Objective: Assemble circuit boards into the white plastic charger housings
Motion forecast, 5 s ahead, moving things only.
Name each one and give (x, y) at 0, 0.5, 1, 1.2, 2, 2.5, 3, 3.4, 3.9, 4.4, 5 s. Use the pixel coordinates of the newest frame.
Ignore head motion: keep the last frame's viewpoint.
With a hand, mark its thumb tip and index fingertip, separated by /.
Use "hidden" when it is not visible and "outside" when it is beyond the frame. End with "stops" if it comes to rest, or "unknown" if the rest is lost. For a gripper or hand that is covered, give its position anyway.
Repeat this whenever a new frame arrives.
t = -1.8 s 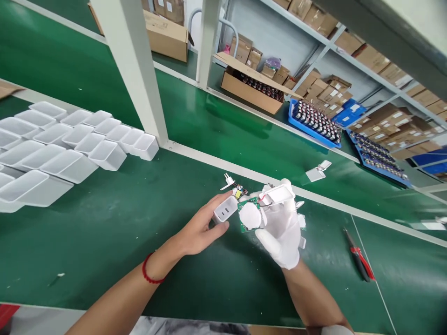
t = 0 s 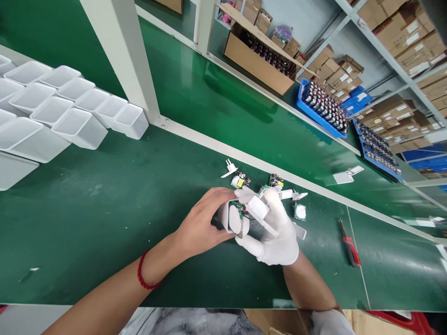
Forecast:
white charger housing: (227, 217) (229, 213) (195, 255) (189, 259) (216, 247) (224, 248) (222, 247) (220, 245) (232, 232) (246, 220) (276, 147)
circuit board with white plug: (237, 218) (232, 214) (193, 256) (184, 261) (220, 247) (220, 246) (216, 242) (212, 242) (239, 212) (256, 200) (286, 135)
left hand: (239, 226)/(239, 201) (240, 222)/(233, 194) (212, 253)/(201, 227) (195, 245)/(197, 220) (206, 248)/(207, 240) (211, 250)/(220, 238) (208, 252)/(219, 237) (208, 249)/(219, 236) (188, 254)/(197, 229) (192, 247)/(198, 239) (72, 209)/(72, 187)
right hand: (238, 236)/(258, 186) (243, 223)/(271, 174) (204, 238)/(195, 227) (200, 244)/(192, 235) (285, 215)/(279, 201) (212, 249)/(205, 238) (216, 240)/(210, 234) (228, 238)/(221, 221) (241, 224)/(228, 230) (257, 210)/(238, 211) (277, 146)/(282, 145)

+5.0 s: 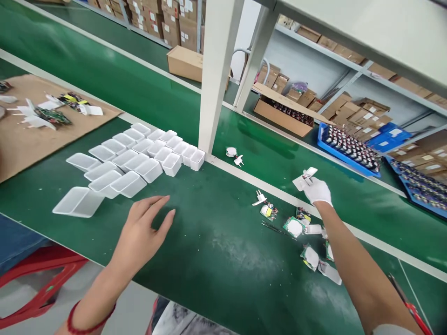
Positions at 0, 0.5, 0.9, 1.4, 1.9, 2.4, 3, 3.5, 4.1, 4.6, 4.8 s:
white charger housing: (301, 182) (363, 229) stops
circuit board with white plug: (309, 173) (369, 224) stops
white charger housing: (197, 159) (197, 160) (213, 205) (224, 225) (240, 254) (250, 257) (253, 256) (252, 257) (249, 261) (246, 263) (243, 259)
circuit board with white plug: (232, 153) (232, 153) (248, 159) (266, 199) (284, 254) (274, 264) (270, 258) (267, 251) (254, 256) (245, 253) (242, 249)
left hand: (172, 213)/(172, 199) (198, 165)/(199, 166) (212, 219)/(215, 209) (227, 238)/(224, 207) (244, 287)/(238, 242) (250, 263)/(255, 241) (251, 262)/(257, 241) (251, 262)/(254, 240) (242, 261)/(244, 243) (239, 258)/(247, 256) (239, 258)/(247, 254)
right hand: (302, 181)/(307, 180) (248, 167)/(255, 153) (245, 163)/(253, 169) (261, 210)/(264, 189) (277, 265)/(277, 237) (273, 273)/(266, 252) (268, 266)/(263, 251) (257, 269)/(253, 247) (247, 274)/(256, 229) (242, 262)/(236, 257) (243, 262)/(238, 258)

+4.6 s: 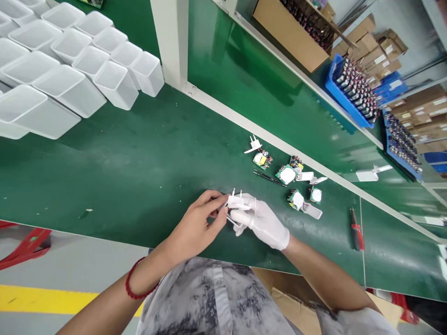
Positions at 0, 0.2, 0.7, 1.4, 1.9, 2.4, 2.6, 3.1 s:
white charger housing: (235, 214) (232, 210) (233, 212) (281, 202) (310, 159) (299, 103) (321, 105) (321, 105)
circuit board with white plug: (236, 205) (231, 199) (234, 202) (300, 170) (326, 126) (306, 92) (328, 94) (328, 94)
white charger housing: (38, 112) (38, 112) (38, 112) (38, 112) (38, 112) (38, 112) (35, 110) (131, 154)
left hand: (227, 208)/(236, 205) (226, 208)/(236, 203) (226, 208)/(232, 201) (219, 197)/(225, 197) (220, 195)/(224, 198) (100, 137)/(84, 112) (83, 132)/(74, 99) (133, 159)/(135, 154)
right hand: (230, 212)/(223, 206) (231, 211)/(225, 207) (240, 212)/(230, 200) (271, 191)/(252, 180) (289, 163)/(270, 157) (290, 113)/(296, 106) (292, 118)/(304, 109) (257, 163)/(256, 141)

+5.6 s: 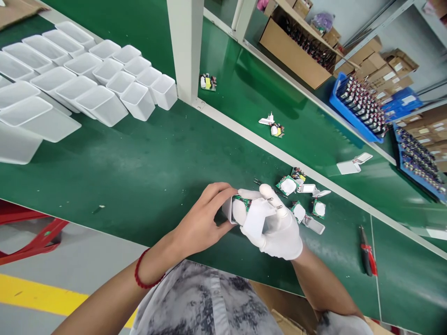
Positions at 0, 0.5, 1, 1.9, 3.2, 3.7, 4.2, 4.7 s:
white charger housing: (230, 210) (230, 211) (230, 208) (235, 208) (233, 206) (227, 213) (226, 213) (227, 220)
circuit board with white plug: hidden hidden hidden (236, 208) (233, 206) (227, 213) (226, 213) (227, 221)
circuit board with white plug: (277, 130) (277, 130) (277, 130) (277, 130) (334, 155) (274, 162) stops
circuit board with white plug: (207, 83) (207, 83) (207, 83) (207, 83) (207, 83) (303, 131) (254, 146) (240, 160)
left hand: (230, 215)/(238, 196) (230, 217)/(239, 196) (230, 214)/(239, 195) (232, 215)/(240, 196) (234, 202)/(236, 196) (227, 207)/(226, 203) (218, 211)/(220, 199) (222, 219)/(221, 205)

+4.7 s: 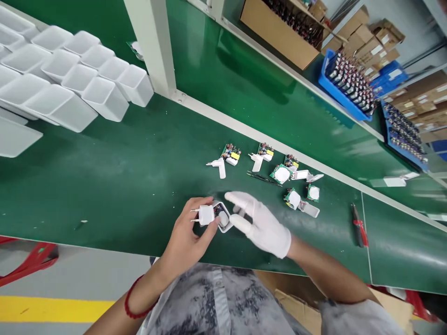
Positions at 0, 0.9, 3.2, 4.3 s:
white charger housing: (222, 217) (226, 221) hidden (371, 176)
circuit board with white plug: (222, 218) (224, 219) hidden (377, 171)
white charger housing: (15, 138) (15, 138) (15, 138) outside
circuit board with white plug: (138, 49) (138, 49) (138, 49) (266, 108)
left hand: (216, 217)/(214, 203) (215, 218)/(218, 215) (157, 178)/(158, 167) (41, 205)/outside

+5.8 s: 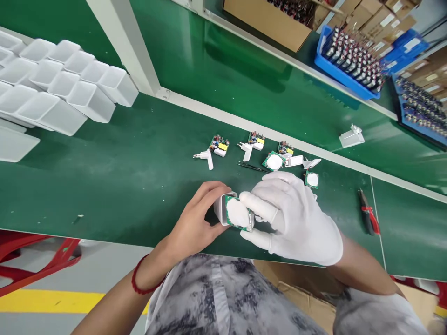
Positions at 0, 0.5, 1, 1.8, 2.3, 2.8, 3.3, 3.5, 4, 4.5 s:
white charger housing: (223, 209) (225, 205) (224, 204) (223, 206) (222, 210) (221, 208) (221, 209) (222, 209) (224, 210) (262, 187)
circuit board with white plug: (237, 212) (235, 205) (233, 204) (224, 204) (219, 200) (214, 197) (217, 197) (217, 198) (219, 198) (268, 151)
left hand: (228, 214)/(232, 193) (231, 212)/(233, 190) (229, 212)/(232, 191) (233, 215)/(227, 194) (220, 202)/(228, 196) (218, 205)/(226, 193) (219, 205)/(228, 195) (220, 205)/(228, 195) (220, 205)/(229, 197) (207, 204)/(215, 199)
right hand: (247, 220)/(247, 209) (242, 211)/(243, 203) (242, 212)/(241, 202) (233, 217)/(234, 190) (225, 208)/(223, 203) (225, 209)/(221, 205) (228, 209)/(221, 200) (227, 211)/(223, 200) (235, 211)/(227, 196) (275, 180)/(257, 170)

